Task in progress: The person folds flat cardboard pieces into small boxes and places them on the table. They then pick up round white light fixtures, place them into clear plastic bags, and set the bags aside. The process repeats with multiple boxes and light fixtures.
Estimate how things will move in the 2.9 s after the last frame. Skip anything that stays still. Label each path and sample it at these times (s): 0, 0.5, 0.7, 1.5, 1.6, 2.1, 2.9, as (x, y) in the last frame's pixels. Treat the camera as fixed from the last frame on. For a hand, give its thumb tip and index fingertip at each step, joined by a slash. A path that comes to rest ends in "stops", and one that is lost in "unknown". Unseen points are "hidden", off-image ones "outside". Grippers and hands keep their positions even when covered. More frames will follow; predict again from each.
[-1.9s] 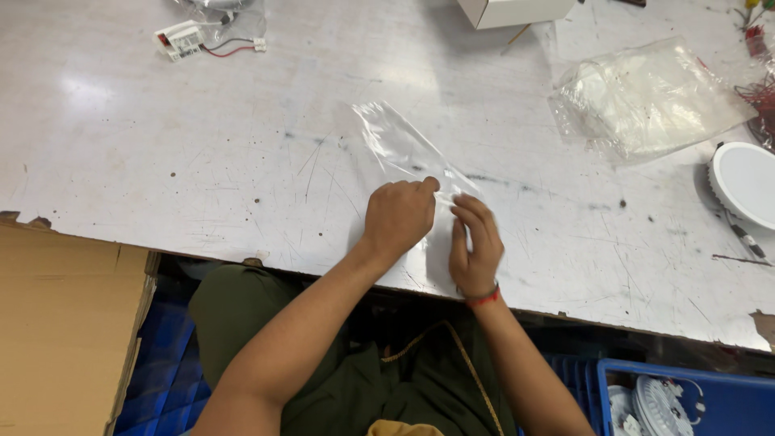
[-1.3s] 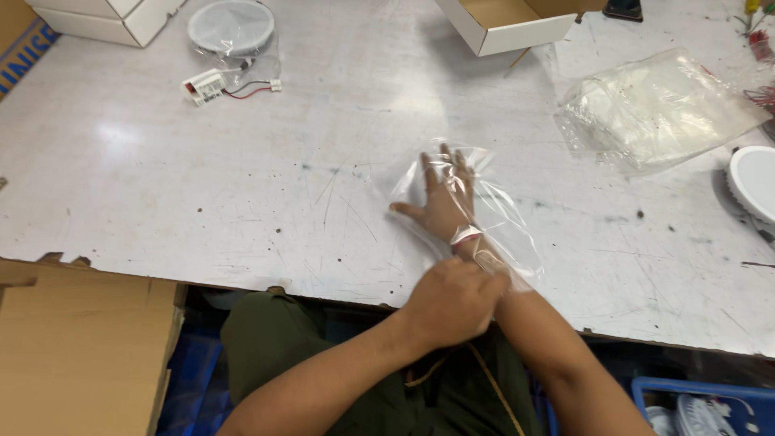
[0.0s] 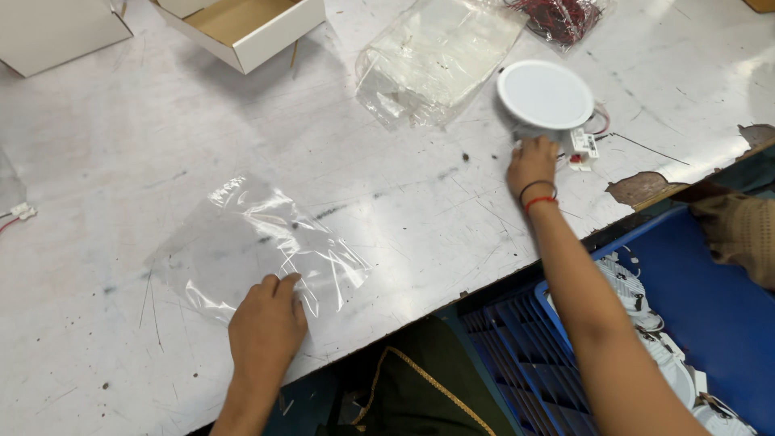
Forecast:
clear plastic bag: (257, 248) (218, 254) (215, 242) (234, 249) (240, 254) (286, 237) (156, 238)
round white light fixture: (545, 94) (417, 195) (416, 196) (360, 280) (360, 272) (304, 237) (124, 243)
left hand: (294, 300)/(296, 278) (281, 284)/(284, 262) (290, 261)/(288, 241) (332, 256)/(320, 226) (338, 267)/(326, 235) (387, 295)/(384, 254) (123, 250)/(154, 227)
right hand: (516, 148)/(518, 139) (477, 223)/(489, 195) (441, 233)/(433, 198) (385, 248)/(381, 246) (384, 238)/(377, 238) (369, 223)/(347, 217) (162, 263)/(137, 248)

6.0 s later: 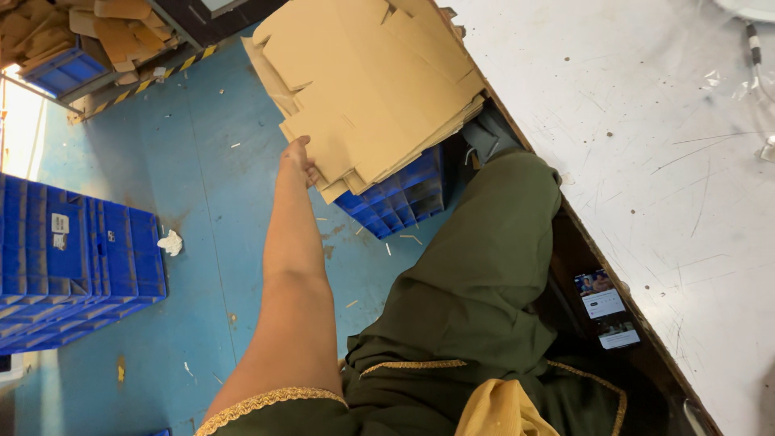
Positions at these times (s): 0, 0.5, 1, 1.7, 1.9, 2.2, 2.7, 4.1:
round white light fixture: (751, 7) (751, 7) outside outside outside stops
foldable cardboard box: (369, 85) (318, 54) (445, 156) outside outside outside outside outside
left hand: (306, 133)/(310, 144) (243, 89)/(241, 84) unknown

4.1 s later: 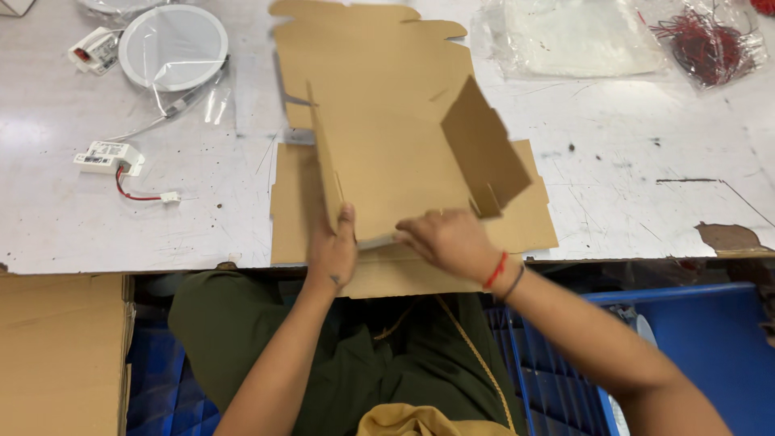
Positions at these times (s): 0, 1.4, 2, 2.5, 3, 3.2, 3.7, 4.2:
foldable cardboard box: (394, 151) (422, 189) (419, 197) (419, 193) (384, 192) (383, 193) (370, 185) (388, 174)
left hand: (345, 205)/(333, 191) (343, 231)/(336, 201) (353, 198)/(327, 165) (404, 211)/(388, 181) (472, 270)/(436, 262) (473, 272)/(436, 264) (471, 243)/(442, 202) (478, 244)/(449, 239)
right hand: (396, 248)/(401, 231) (350, 169)/(359, 166) (414, 183)/(415, 183) (471, 165)/(500, 150) (450, 177)/(475, 152) (469, 150)/(489, 132) (425, 145)/(427, 120) (454, 168)/(466, 146)

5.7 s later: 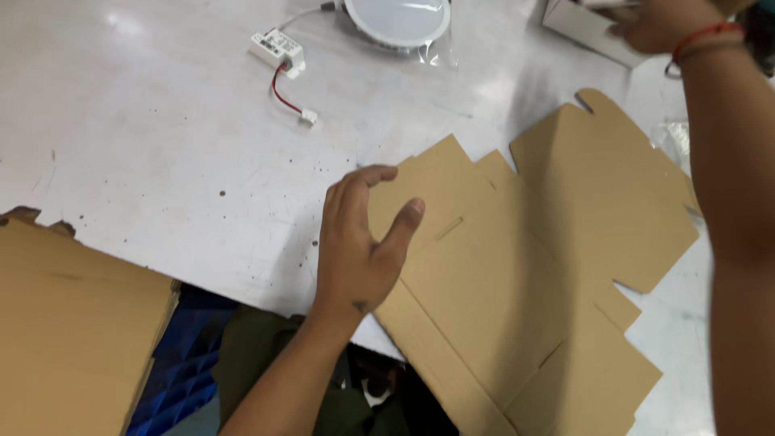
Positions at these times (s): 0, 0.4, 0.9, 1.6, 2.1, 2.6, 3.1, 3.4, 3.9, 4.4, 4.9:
foldable cardboard box: (527, 266) (538, 267) (578, 279) (549, 281) (547, 288) (536, 280) (527, 319) (530, 319) (543, 297) (523, 279) (505, 267)
left hand: (418, 205)/(390, 174) (416, 190)/(386, 153) (409, 219)/(394, 174) (459, 300)/(465, 272) (466, 294)/(449, 251) (461, 327)/(446, 271) (413, 374)/(416, 330) (422, 362)/(425, 320) (431, 358)/(470, 320) (425, 247)/(422, 218) (534, 420)/(515, 368)

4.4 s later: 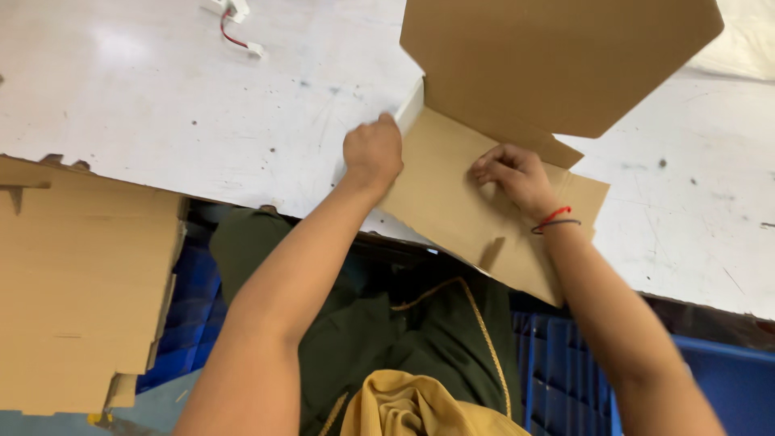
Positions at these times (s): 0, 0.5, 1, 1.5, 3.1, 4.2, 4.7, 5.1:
foldable cardboard box: (478, 170) (465, 161) (448, 151) (430, 135) (510, 0) hidden hidden hidden
left hand: (390, 160)/(383, 134) (485, 275)/(467, 236) (500, 277)/(473, 255) (508, 236)/(489, 202) (391, 99)/(378, 50) (392, 215)/(393, 185) (397, 217)/(397, 186) (399, 221)/(400, 190)
right hand: (488, 163)/(483, 164) (531, 153)/(555, 158) (580, 149)/(589, 133) (490, 132)/(515, 107) (439, 112)/(460, 87) unknown

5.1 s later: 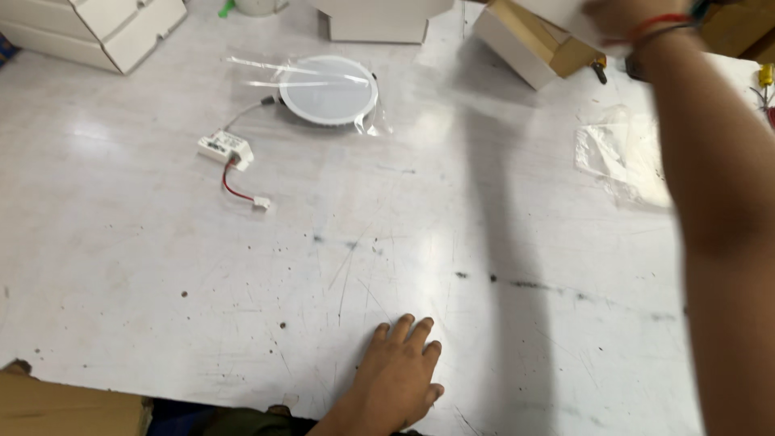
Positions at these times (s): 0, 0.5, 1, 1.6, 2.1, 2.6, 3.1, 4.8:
foldable cardboard box: hidden hidden outside (537, 4) (562, 65) (573, 61) hidden hidden
left hand: (439, 392)/(432, 347) (445, 391)/(439, 346) (444, 400)/(437, 354) (454, 374)/(449, 359) (455, 389)/(452, 351) (443, 365)/(442, 313) (457, 372)/(454, 322) (382, 388)/(364, 343)

